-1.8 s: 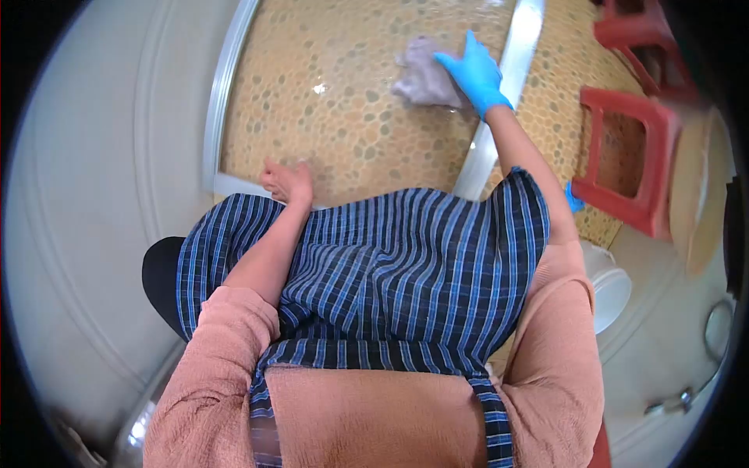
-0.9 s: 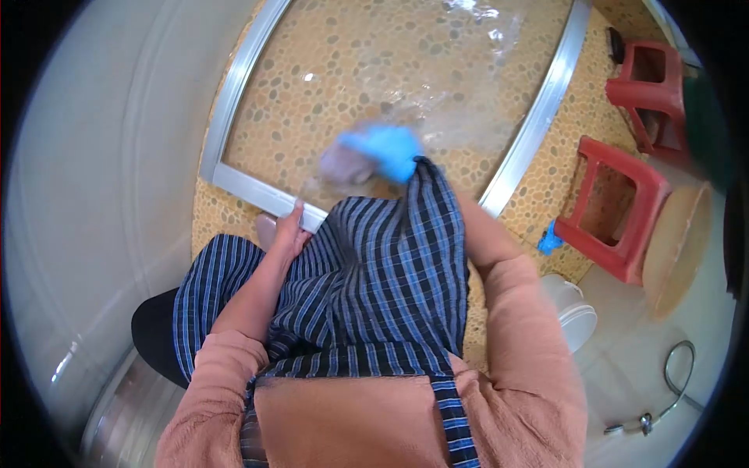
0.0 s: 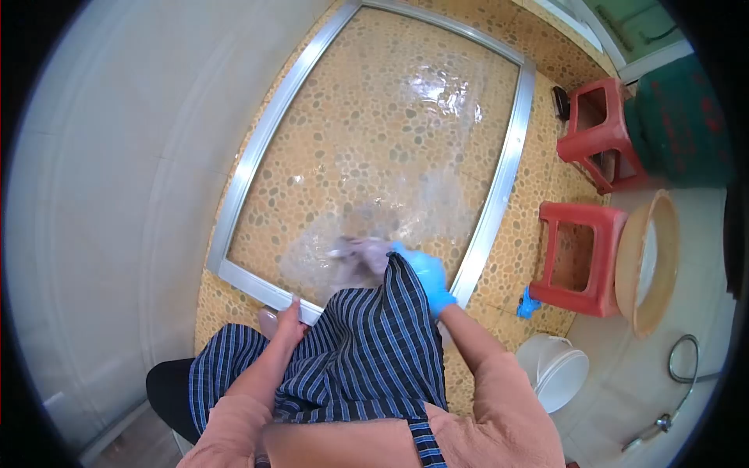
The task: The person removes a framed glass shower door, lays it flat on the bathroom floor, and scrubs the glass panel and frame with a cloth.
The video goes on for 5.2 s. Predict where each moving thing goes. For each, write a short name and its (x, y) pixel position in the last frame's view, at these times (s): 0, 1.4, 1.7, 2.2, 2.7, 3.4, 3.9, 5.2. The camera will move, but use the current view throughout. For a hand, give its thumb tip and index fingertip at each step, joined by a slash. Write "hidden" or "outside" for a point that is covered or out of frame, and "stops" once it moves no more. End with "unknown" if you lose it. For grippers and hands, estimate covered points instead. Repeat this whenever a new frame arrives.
metal-framed glass shower door: (377, 152) (358, 194) (357, 208) (365, 171) (367, 187) (366, 193) (367, 198) (378, 188)
grey-purple cloth: (363, 257) (412, 247) (418, 250) (446, 241) (414, 267) (404, 282) (302, 238) (304, 247)
left hand: (295, 297)/(296, 298) (299, 292)/(308, 300) (323, 194)/(313, 186) (240, 230)/(228, 204) (240, 236)/(234, 216) (242, 238)/(233, 228) (248, 244)/(239, 233) (253, 243)/(243, 236)
right hand: (403, 269)/(398, 249) (438, 265)/(439, 240) (444, 260)/(445, 228) (457, 251)/(468, 227) (381, 278)/(394, 266) (425, 296)/(429, 296) (280, 253)/(277, 252) (294, 229)/(299, 227)

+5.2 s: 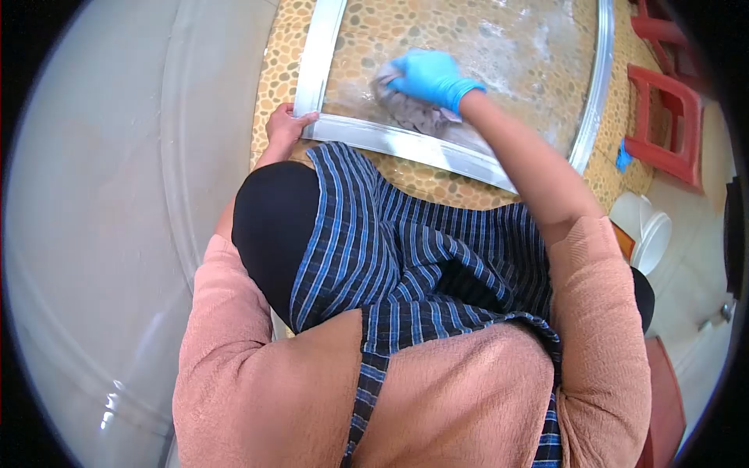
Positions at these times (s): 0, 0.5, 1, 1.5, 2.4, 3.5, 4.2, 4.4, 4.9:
metal-framed glass shower door: (477, 35) (493, 34) (490, 21) (482, 18) (487, 30) (483, 19) (477, 12) stops
grey-purple cloth: (410, 105) (437, 107) (452, 86) (444, 69) (461, 40) stops
left hand: (317, 115)/(298, 111) (274, 78)/(260, 65) (320, 126)/(311, 135) (332, 124)/(329, 129) (330, 122)/(326, 126) (337, 121)/(329, 126) stops
right hand: (393, 82)/(395, 79) (417, 78)/(402, 55) (417, 103)/(414, 94) (435, 21)/(437, 20) (336, 82)/(338, 75) (355, 115)/(351, 115) (349, 111)/(352, 108) (341, 105)/(348, 101) (345, 115)/(342, 110)

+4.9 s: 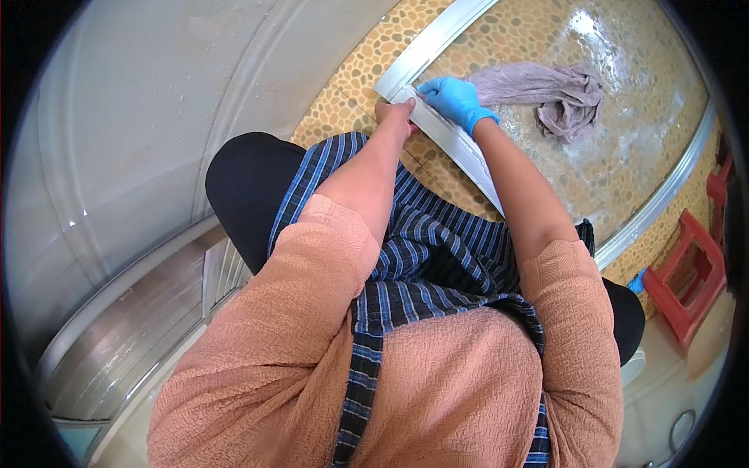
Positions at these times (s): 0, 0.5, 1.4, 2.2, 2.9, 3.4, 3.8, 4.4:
right hand: (422, 97)/(422, 92) (421, 84)/(421, 85) (423, 88)/(426, 89) (433, 100)/(422, 92) (422, 90)/(423, 88) (437, 98)/(437, 98) (426, 88)/(427, 89) (423, 86)/(423, 82)

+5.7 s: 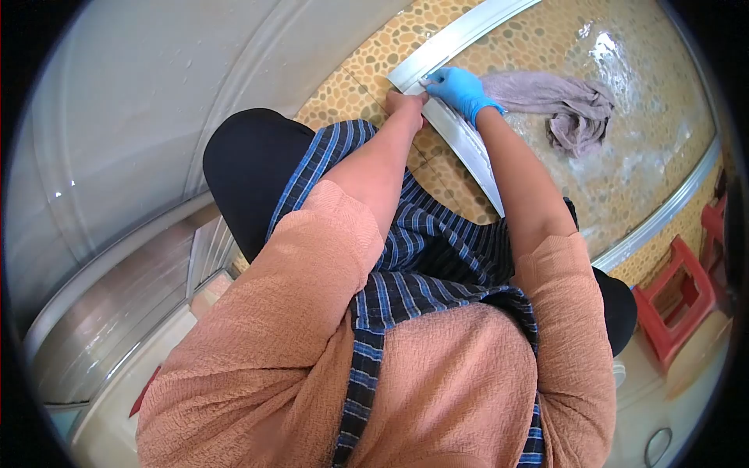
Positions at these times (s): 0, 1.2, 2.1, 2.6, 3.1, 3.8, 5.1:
metal-framed glass shower door: (593, 91) (594, 93) (593, 94) (593, 95) (593, 95) (591, 93) (581, 140)
grey-purple cloth: (564, 102) (564, 102) (567, 103) (566, 103) (566, 104) (565, 103) (567, 159)
left hand: (427, 95)/(409, 94) (426, 96)/(411, 94) (430, 97)/(411, 96) (428, 97)/(413, 99) (429, 96)/(414, 98) (426, 96)/(412, 97) (445, 110)/(421, 104)
right hand: (424, 85)/(433, 82) (425, 77)/(437, 82) (431, 77)/(439, 75) (438, 85)/(446, 84) (449, 82)/(450, 81) (434, 78)/(441, 79) (549, 236)/(553, 236)

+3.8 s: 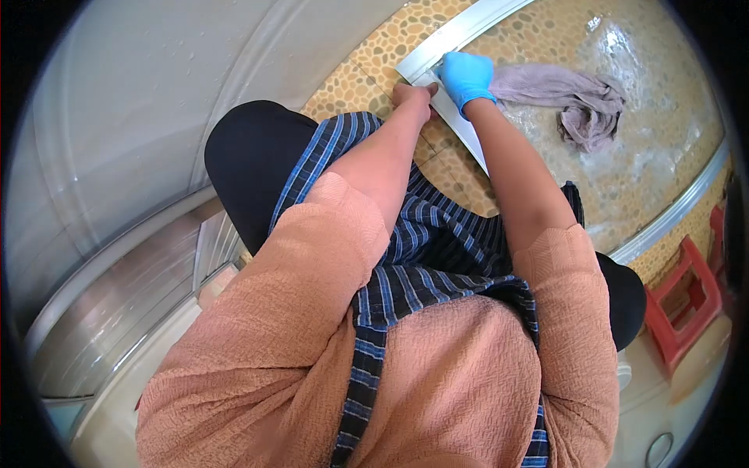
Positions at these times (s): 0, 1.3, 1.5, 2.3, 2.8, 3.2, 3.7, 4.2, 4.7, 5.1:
metal-framed glass shower door: (603, 87) (592, 134) (585, 140) (579, 130) (575, 124) (570, 124) (568, 125) (561, 123) stops
grey-purple cloth: (576, 96) (578, 154) (576, 159) (574, 143) (569, 160) (567, 160) stops
left hand: (434, 87)/(420, 88) (454, 102)/(429, 96) (447, 99)/(428, 106) (436, 91)/(421, 101) (432, 85)/(419, 98) (432, 84)/(415, 97) (434, 84)/(413, 96) (427, 82)/(411, 92) (428, 83)/(411, 95) (414, 87)/(401, 91)
right hand: (442, 69)/(450, 70) (558, 232)/(563, 232) (558, 236)/(564, 237) (517, 160)/(518, 160) (575, 261)/(574, 263) (571, 256)/(573, 254) (568, 266)/(569, 266) (569, 267)/(568, 268) (564, 264)/(566, 263) (572, 257)/(572, 259)

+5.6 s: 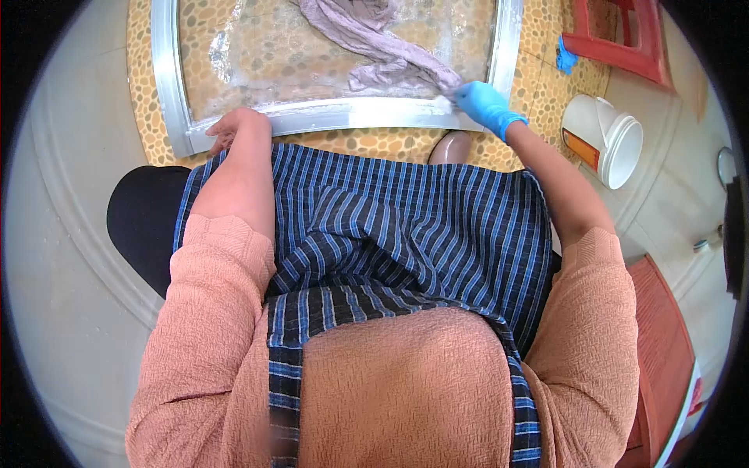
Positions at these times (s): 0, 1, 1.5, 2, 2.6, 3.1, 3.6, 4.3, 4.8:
metal-framed glass shower door: (335, 14) (336, 17) (339, 2) outside outside outside outside outside outside
grey-purple cloth: (374, 39) (364, 38) (360, 30) (356, 17) (321, 2) outside outside outside (335, 6)
right hand: (459, 98)/(459, 100) (362, 101)/(367, 100) (399, 106)/(392, 95) (382, 106)/(386, 103) (241, 113)/(247, 120) (198, 123)/(210, 127) (214, 120)/(203, 123) (214, 125)/(201, 119) (335, 96)/(329, 92)

